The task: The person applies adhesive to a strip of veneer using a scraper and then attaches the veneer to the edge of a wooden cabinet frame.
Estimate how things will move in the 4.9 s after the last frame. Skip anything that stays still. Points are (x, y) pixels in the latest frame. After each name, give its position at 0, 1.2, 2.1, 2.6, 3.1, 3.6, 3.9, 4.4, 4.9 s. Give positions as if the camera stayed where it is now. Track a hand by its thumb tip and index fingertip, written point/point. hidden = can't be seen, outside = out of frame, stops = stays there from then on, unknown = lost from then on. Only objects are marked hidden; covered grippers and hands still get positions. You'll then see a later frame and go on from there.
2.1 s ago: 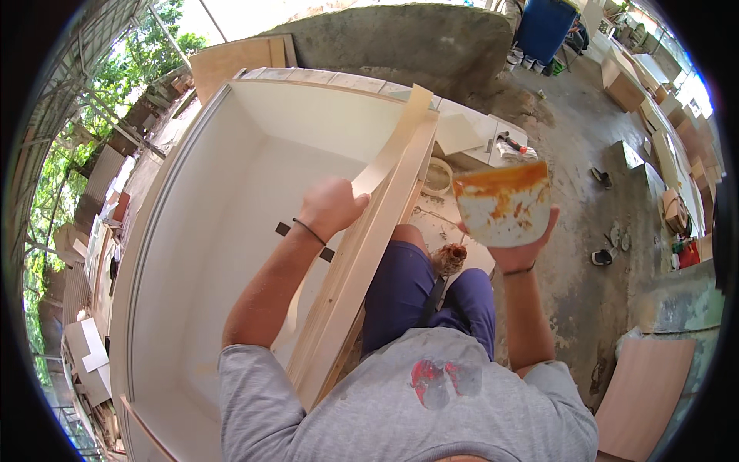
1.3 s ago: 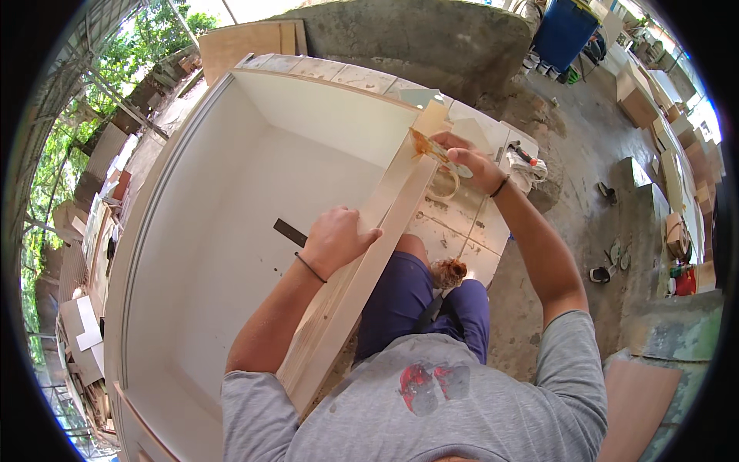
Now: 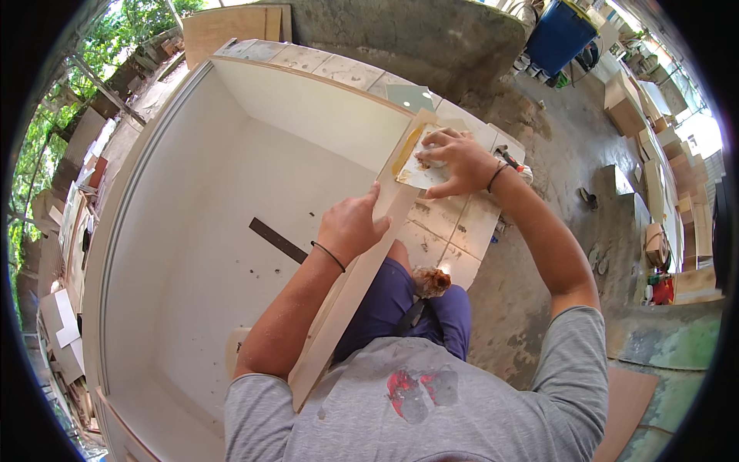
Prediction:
glue-stained white scraper: (420, 161) (428, 139) (433, 141) (436, 144) (463, 158) (419, 167) (429, 154) (452, 155) (415, 174)
right hand: (433, 195)/(420, 157) (441, 166)/(426, 131) (447, 167)/(432, 135) (448, 170)/(436, 140) (480, 188)/(463, 148) (431, 200)/(415, 157) (439, 185)/(426, 147) (460, 184)/(450, 150) (423, 206)/(411, 165)

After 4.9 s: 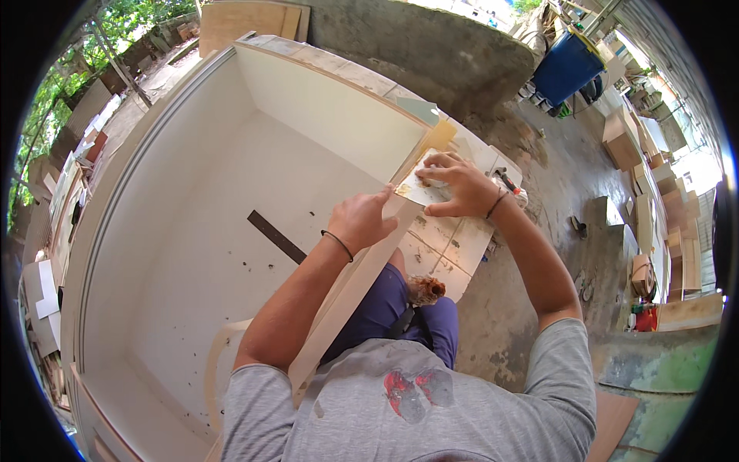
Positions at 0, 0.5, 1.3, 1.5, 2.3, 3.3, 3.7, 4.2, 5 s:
glue-stained white scraper: (424, 182) (420, 184) (418, 180) (418, 178) (427, 183) (415, 187) (408, 199) (411, 190) (413, 189)
long pale veneer strip: (390, 204) (375, 215) (380, 212) (381, 212) (382, 209) (342, 236) (361, 235) stops
left hand: (391, 223)/(386, 186) (377, 235)/(363, 204) unknown
right hand: (429, 213)/(420, 174) (426, 214)/(418, 177) (422, 208)/(416, 170) (424, 210)/(417, 172) (432, 214)/(426, 180) (420, 205)/(404, 178) (412, 233)/(406, 189) (416, 222)/(413, 183) (419, 220)/(414, 180)

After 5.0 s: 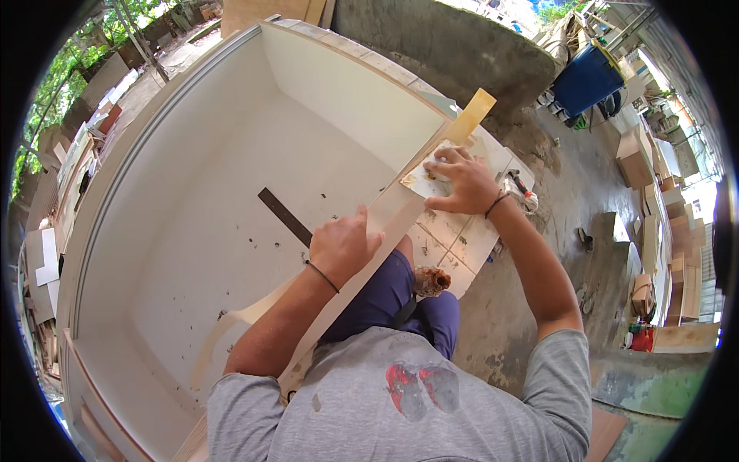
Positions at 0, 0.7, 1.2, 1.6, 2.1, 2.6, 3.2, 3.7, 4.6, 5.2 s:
glue-stained white scraper: (428, 176) (432, 176) (462, 199) (431, 180) (415, 187) (418, 184) (423, 185) (447, 190) (406, 194) (416, 196)
long pale veneer strip: (378, 215) (377, 214) (378, 207) (389, 196) (374, 213) (378, 210) (380, 211) (387, 192) (357, 227) (364, 228)
left hand: (379, 237)/(358, 208) (379, 237)/(358, 209) (380, 228)/(358, 214) (393, 216)/(371, 194) (378, 232)/(358, 200) (381, 230)/(362, 204) (383, 231)/(363, 205) (388, 213)/(369, 195) (357, 257)/(331, 219) (364, 251)/(338, 225)
right hand: (432, 207)/(429, 167) (434, 206)/(432, 172) (469, 229)/(451, 187) (437, 202)/(422, 171) (416, 220)/(416, 178) (421, 217)/(420, 174) (423, 215)/(424, 176) (450, 216)/(432, 176) (411, 223)/(407, 181) (422, 228)/(418, 184)

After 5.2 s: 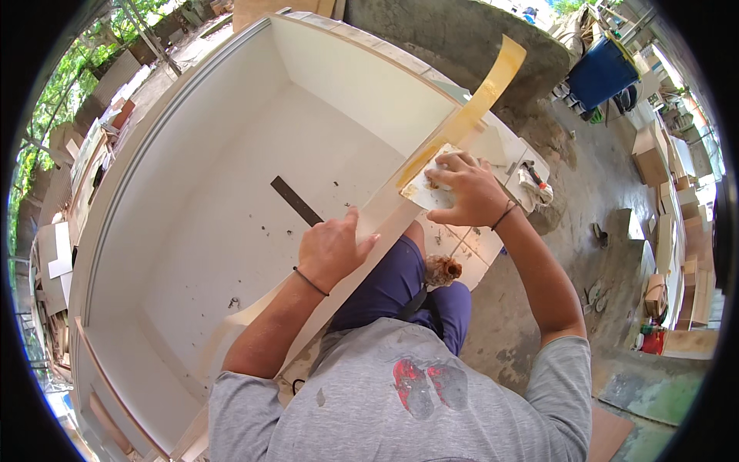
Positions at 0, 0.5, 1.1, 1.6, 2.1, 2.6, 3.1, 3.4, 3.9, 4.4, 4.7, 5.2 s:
glue-stained white scraper: (428, 184) (428, 180) (427, 175) (437, 179) (438, 171) (429, 177) (427, 185) (421, 178) (426, 176) (441, 163) (446, 152) (419, 177)
long pale veneer strip: (375, 215) (378, 213) (379, 211) (382, 210) (400, 185) (384, 196) (386, 202) (389, 200) (390, 199) (407, 175) (404, 166) (380, 199)
left hand: (375, 238)/(350, 212) (377, 239)/(355, 211) (377, 239)/(356, 211) (377, 239)/(354, 213) (396, 213)/(372, 201) (381, 229)/(353, 190) (392, 222)/(364, 206) (394, 222)/(366, 212) (393, 221)/(366, 212) (409, 199)/(381, 192) (399, 200)/(372, 177) (372, 237)/(340, 206)
right hand: (434, 216)/(431, 172) (434, 211)/(431, 168) (432, 206)/(430, 164) (441, 210)/(440, 170) (444, 197)/(429, 160) (431, 205)/(429, 166) (429, 215)/(430, 171) (424, 208)/(427, 166) (429, 206)/(431, 167) (451, 180)/(435, 154) (454, 151)/(436, 145) (422, 202)/(417, 168)

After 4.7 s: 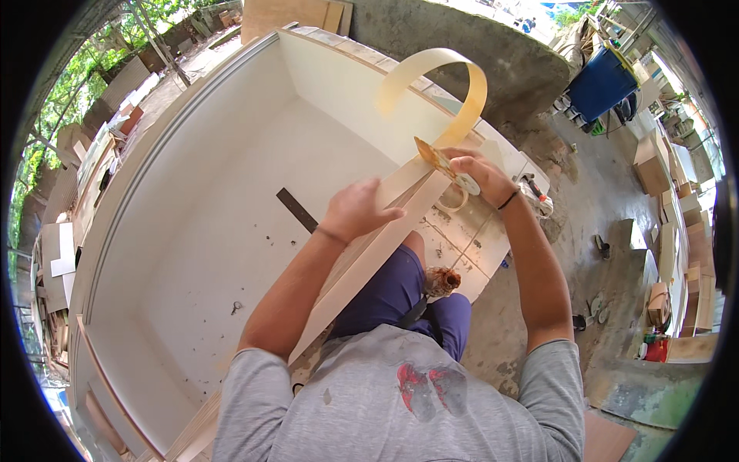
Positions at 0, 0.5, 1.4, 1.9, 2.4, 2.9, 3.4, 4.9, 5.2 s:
glue-stained white scraper: (442, 164) (417, 188) (427, 187) (427, 186) (425, 192) (435, 195) (423, 185) (418, 190) (440, 199)
long pale veneer strip: (403, 178) (380, 209) (394, 204) (395, 200) (394, 201) (404, 189) (389, 195) (388, 206) (420, 173)
left hand: (398, 211)/(372, 189) (371, 246)/(341, 216) (379, 242)/(349, 239) (378, 242)/(348, 238) (379, 243)/(349, 240) (381, 237)/(353, 230) (386, 224)/(361, 198) (384, 234)/(363, 211) (384, 231)/(363, 210)
right hand: (449, 163)/(433, 158) (419, 212)/(415, 180) (430, 215)/(430, 178) (429, 214)/(429, 176) (429, 218)/(428, 182) (443, 222)/(441, 186) (427, 203)/(418, 177) (425, 212)/(426, 178) (443, 224)/(445, 193)

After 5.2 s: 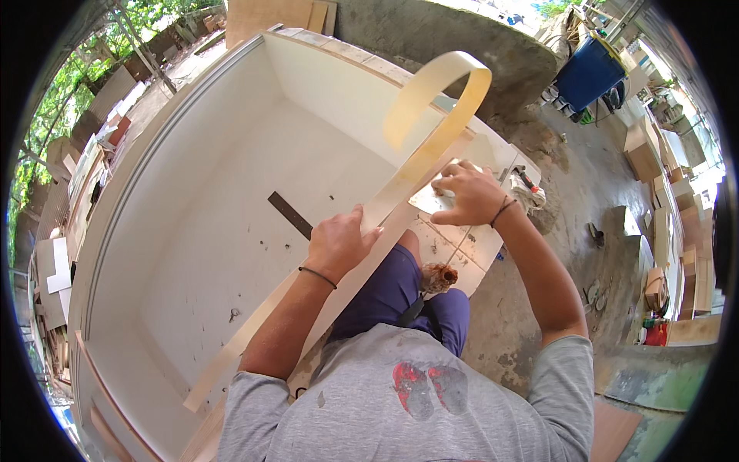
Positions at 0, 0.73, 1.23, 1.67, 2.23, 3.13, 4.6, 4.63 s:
glue-stained white scraper: (434, 195) (428, 184) (414, 191) (411, 187) (422, 191) (541, 263) (517, 296) (518, 297)
long pale veneer strip: (413, 171) (403, 175) (384, 200) (382, 205) (403, 177) (388, 138) (435, 223) (438, 221)
left hand: (379, 230)/(357, 210) (381, 227)/(358, 195) (377, 230)/(352, 207) (380, 231)/(357, 209) (381, 228)/(358, 206) (393, 168)/(392, 184) (440, 283)/(424, 271) (442, 287)/(426, 275)
right hand: (438, 221)/(439, 189) (432, 210)/(423, 175) (417, 221)/(417, 181) (415, 213)/(416, 177) (424, 219)/(426, 185) (574, 287)/(544, 249) (549, 308)/(530, 281) (549, 308)/(530, 282)

